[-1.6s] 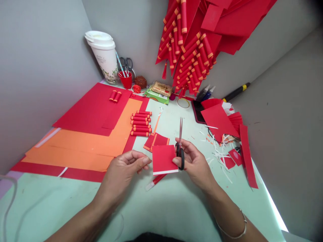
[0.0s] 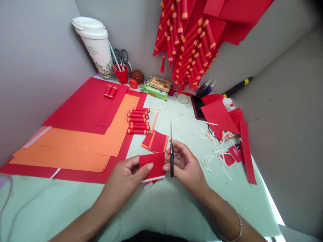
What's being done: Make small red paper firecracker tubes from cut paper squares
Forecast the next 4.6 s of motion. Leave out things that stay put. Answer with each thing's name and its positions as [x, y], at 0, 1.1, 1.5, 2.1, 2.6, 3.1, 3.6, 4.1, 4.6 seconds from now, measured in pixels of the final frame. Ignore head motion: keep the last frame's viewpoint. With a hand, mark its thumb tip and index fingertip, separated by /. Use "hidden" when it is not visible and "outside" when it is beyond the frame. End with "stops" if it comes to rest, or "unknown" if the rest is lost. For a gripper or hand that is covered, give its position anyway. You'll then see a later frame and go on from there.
black-handled scissors: [172, 152] [178, 166] stops
left hand: [157, 167]/[157, 161] [151, 162]/[151, 168] [154, 163]/[154, 169] [152, 162]/[154, 166] [152, 161]/[152, 168] [151, 162]/[151, 169] [150, 162]/[152, 168] stops
right hand: [164, 163]/[169, 141] [189, 176]/[173, 163] [188, 177]/[172, 163] [187, 177]/[171, 163] [187, 177]/[172, 163] [188, 176]/[172, 163] stops

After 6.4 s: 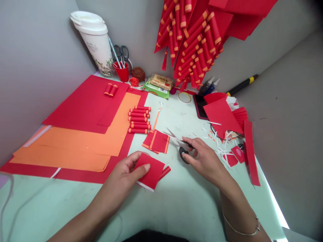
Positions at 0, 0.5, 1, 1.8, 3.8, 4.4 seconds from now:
black-handled scissors: [180, 143] [186, 139] stops
red paper square with orange edges: [149, 171] [149, 169] [156, 168] [162, 171] [142, 142] [151, 154]
red rolling tube with white tip: [164, 173] [164, 173] hidden hidden [166, 170] [156, 173]
left hand: [151, 166]/[153, 156] [149, 159]/[146, 158] [146, 174]/[148, 182] [155, 171]/[150, 178] [135, 151]/[133, 142] [152, 168]/[152, 168]
right hand: [184, 154]/[181, 140] [191, 147]/[190, 135] [192, 146]/[189, 136] [178, 166]/[166, 161] [163, 174]/[165, 171] [154, 180]/[156, 173]

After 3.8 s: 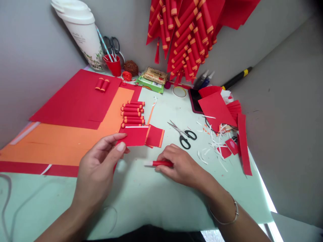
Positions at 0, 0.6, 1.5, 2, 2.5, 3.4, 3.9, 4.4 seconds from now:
red paper square with orange edges: [133, 136] [143, 147] [121, 160] [139, 165] [142, 182] [182, 171] [193, 161] [194, 149]
red rolling tube with white tip: [160, 163] [147, 165] [154, 221] [105, 180] [103, 170] [110, 170] [112, 171] [114, 171]
left hand: [126, 145]/[124, 137] [143, 161]/[144, 161] outside [97, 154]/[108, 164] [96, 140]/[101, 150] [105, 141]/[111, 149] [106, 141]/[113, 150] [114, 141]/[118, 152]
right hand: [157, 168]/[158, 165] [146, 173]/[147, 165] [127, 156]/[124, 161] [150, 157]/[139, 166] [154, 172]/[141, 185] [188, 166]/[178, 180] [195, 156]/[188, 166] [202, 146]/[185, 151]

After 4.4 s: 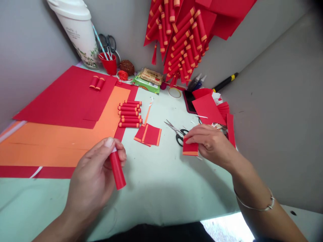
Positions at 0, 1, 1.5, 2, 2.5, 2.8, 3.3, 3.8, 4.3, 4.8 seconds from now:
red paper square with orange edges: [191, 146] [185, 164] [205, 164] [157, 154] [158, 160] [161, 146] [163, 156] [159, 152] stops
red rolling tube with white tip: [117, 168] [120, 168] [123, 167] [129, 166] [133, 166] [135, 168] [138, 170] [138, 171] [138, 167] [139, 169]
left hand: [116, 138]/[120, 149] [120, 138]/[125, 150] [125, 140]/[127, 149] unknown
right hand: [198, 143]/[183, 148] [201, 155]/[186, 161] [212, 159]/[197, 164] [161, 156]/[159, 150] [166, 155]/[163, 159] [164, 148]/[164, 143] [166, 153]/[164, 153] [166, 153]/[160, 150] [165, 156]/[166, 155] [169, 155]/[166, 155]

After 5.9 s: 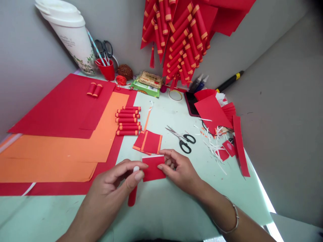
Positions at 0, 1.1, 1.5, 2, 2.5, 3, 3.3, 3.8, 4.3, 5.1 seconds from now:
red rolling tube with white tip: [133, 190] [152, 170] [153, 170] [155, 173] [168, 168] [157, 170] [157, 171] [153, 170] stops
left hand: [143, 171]/[145, 169] [149, 182]/[152, 174] [149, 181]/[152, 176] [147, 176]/[150, 180] [154, 181]/[153, 165] [144, 172]/[146, 172] [148, 180]/[153, 168] [149, 181]/[154, 166] [149, 180]/[154, 167] [142, 176]/[153, 168]
right hand: [160, 166]/[157, 154] [162, 172]/[159, 170] [159, 182]/[156, 169] [155, 178]/[154, 170] [162, 175]/[161, 169] [161, 171]/[159, 167] [161, 174]/[159, 169] [163, 180]/[153, 170] [166, 177]/[154, 170] [164, 172]/[155, 168]

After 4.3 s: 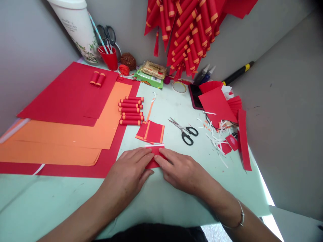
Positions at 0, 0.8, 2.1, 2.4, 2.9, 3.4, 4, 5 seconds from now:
red rolling tube with white tip: [153, 159] [155, 160] [160, 166] [157, 166] [158, 166] [158, 167] stops
left hand: [150, 168]/[156, 156] [144, 163]/[154, 157] [155, 168]/[153, 167] [154, 169]/[150, 167] [154, 168]/[152, 166] [153, 167]/[151, 169] [153, 166]/[149, 172] [153, 166]/[153, 172]
right hand: [167, 166]/[156, 158] [165, 161]/[156, 156] [164, 170]/[165, 168] [163, 169]/[161, 167] [162, 169]/[160, 169] [162, 169]/[159, 168] [161, 170]/[157, 168] [159, 170]/[156, 167]

